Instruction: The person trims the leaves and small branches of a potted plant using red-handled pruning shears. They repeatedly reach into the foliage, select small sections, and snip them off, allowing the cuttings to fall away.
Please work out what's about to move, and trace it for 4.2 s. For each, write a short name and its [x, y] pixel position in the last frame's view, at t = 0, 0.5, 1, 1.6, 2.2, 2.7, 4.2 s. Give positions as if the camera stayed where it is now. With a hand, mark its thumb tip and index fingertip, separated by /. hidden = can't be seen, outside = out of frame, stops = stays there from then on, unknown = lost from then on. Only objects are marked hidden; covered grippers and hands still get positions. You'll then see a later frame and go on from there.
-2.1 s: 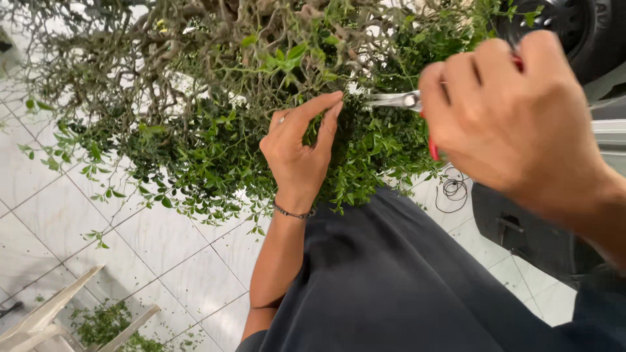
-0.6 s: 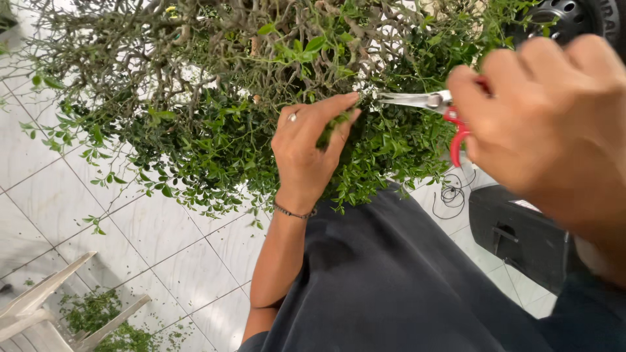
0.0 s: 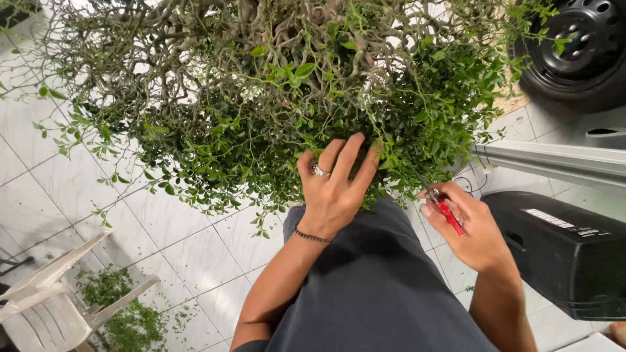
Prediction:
red-handled pruning shears: [440, 205] [438, 177] [404, 180] [408, 185] [442, 176] [434, 176] [414, 166]
left hand: [375, 152]/[377, 144] [347, 159]/[351, 155] [352, 154]/[360, 141] [361, 151]/[362, 142] [343, 153]/[349, 144] [359, 156]/[373, 156] [354, 175]/[365, 162]
right hand: [425, 213]/[424, 198] [437, 179]/[440, 164] [408, 180]/[410, 161] [411, 186]/[412, 166] [440, 175]/[437, 157] [434, 175]/[433, 158] [438, 165]/[421, 145]

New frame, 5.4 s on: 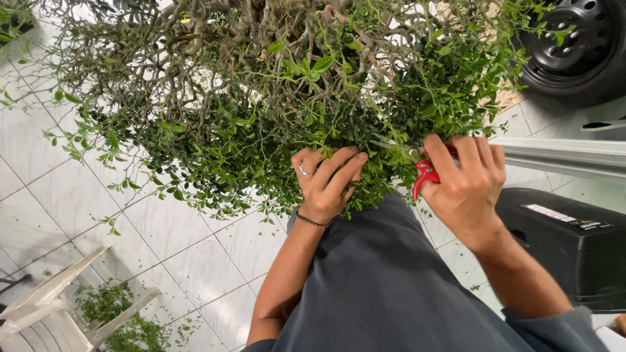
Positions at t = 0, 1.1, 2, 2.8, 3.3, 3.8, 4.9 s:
red-handled pruning shears: [424, 163] [415, 167] [410, 169] [412, 165] [407, 162] [422, 157] [423, 152]
left hand: [361, 163]/[369, 156] [351, 161]/[354, 153] [351, 166]/[352, 156] [351, 165]/[352, 155] [348, 163]/[349, 154] [347, 164]/[350, 156] [345, 169]/[348, 157]
right hand: [444, 157]/[430, 142] [434, 156]/[422, 147] [437, 169]/[416, 150] [426, 159]/[416, 147] [421, 159]/[409, 143] [421, 162]/[421, 135] [436, 159]/[420, 128]

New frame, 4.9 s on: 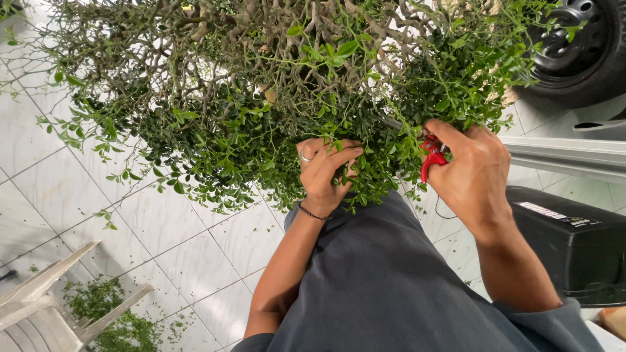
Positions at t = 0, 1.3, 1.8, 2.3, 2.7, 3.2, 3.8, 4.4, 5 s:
red-handled pruning shears: [431, 148] [432, 154] [416, 145] [418, 148] [416, 155] [413, 154] [415, 155] [414, 156] [420, 157]
right hand: [444, 154]/[430, 123] [450, 161]/[438, 132] [439, 153]/[423, 128] [439, 154]/[424, 131] [438, 152]/[424, 138] stops

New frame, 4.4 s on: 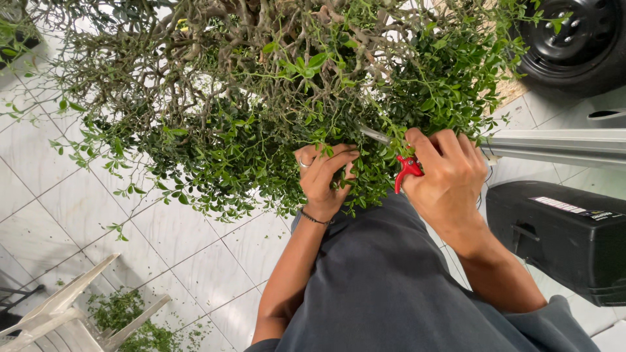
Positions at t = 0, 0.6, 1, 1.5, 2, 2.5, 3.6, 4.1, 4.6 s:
red-handled pruning shears: [405, 156] [411, 157] [395, 171] [390, 163] [391, 163] [387, 163] [403, 167] stops
right hand: [425, 159]/[411, 139] [432, 161]/[414, 140] [383, 176]/[394, 198] [373, 167]/[393, 202] [378, 167]/[390, 195] [371, 169]/[378, 195] [394, 177]/[401, 193] stops

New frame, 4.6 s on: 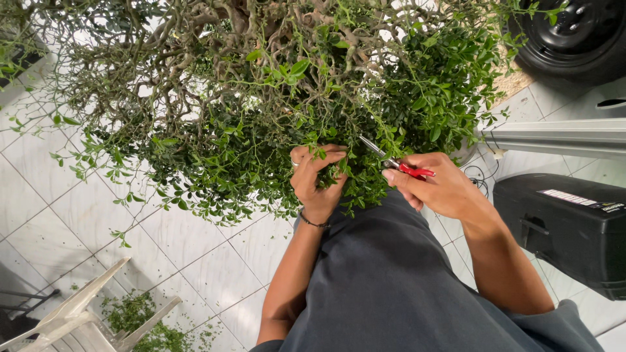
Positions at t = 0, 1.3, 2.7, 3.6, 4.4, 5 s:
red-handled pruning shears: [399, 165] [401, 176] [429, 180] [391, 195] [387, 182] [385, 186]
left hand: [343, 159]/[343, 154] [349, 159]/[349, 153] [371, 169]/[379, 143] [333, 159]/[336, 152] [338, 162]/[342, 155] [338, 160]/[344, 154]
right hand: [392, 175]/[396, 189] [390, 182]/[392, 201] [427, 190]/[417, 204] [378, 202]/[384, 221] [373, 183]/[378, 209] [371, 187]/[370, 206]

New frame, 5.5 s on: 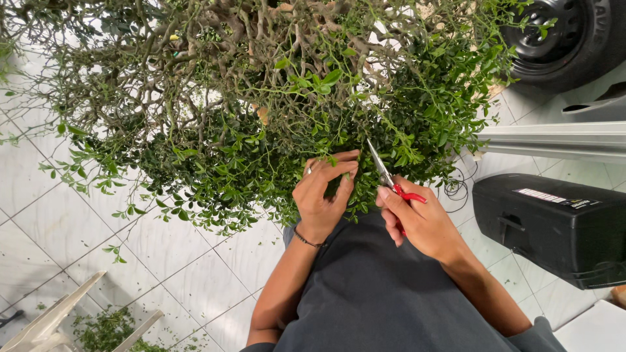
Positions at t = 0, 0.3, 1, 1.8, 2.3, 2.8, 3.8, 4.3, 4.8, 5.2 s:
red-handled pruning shears: [394, 187] [421, 192] [388, 196] [394, 196] [388, 196] [397, 195] [409, 194] [412, 202] [417, 204] [445, 206]
left hand: [350, 169]/[357, 163] [342, 168]/[342, 161] [344, 170]/[343, 164] [345, 167]/[342, 161] [348, 173]/[352, 171] [357, 176]/[353, 166] [372, 159]/[374, 150] [367, 169]/[366, 166] [344, 162]/[326, 139] [358, 185]/[360, 155]
right hand: [383, 189]/[382, 211] [410, 201]/[411, 219] [386, 202]/[378, 225] [394, 204]/[386, 227] [388, 202]/[381, 228] [393, 200]/[388, 227] [406, 199]/[408, 206] [405, 207]/[412, 213] [411, 208]/[415, 205] [436, 214]/[441, 210]

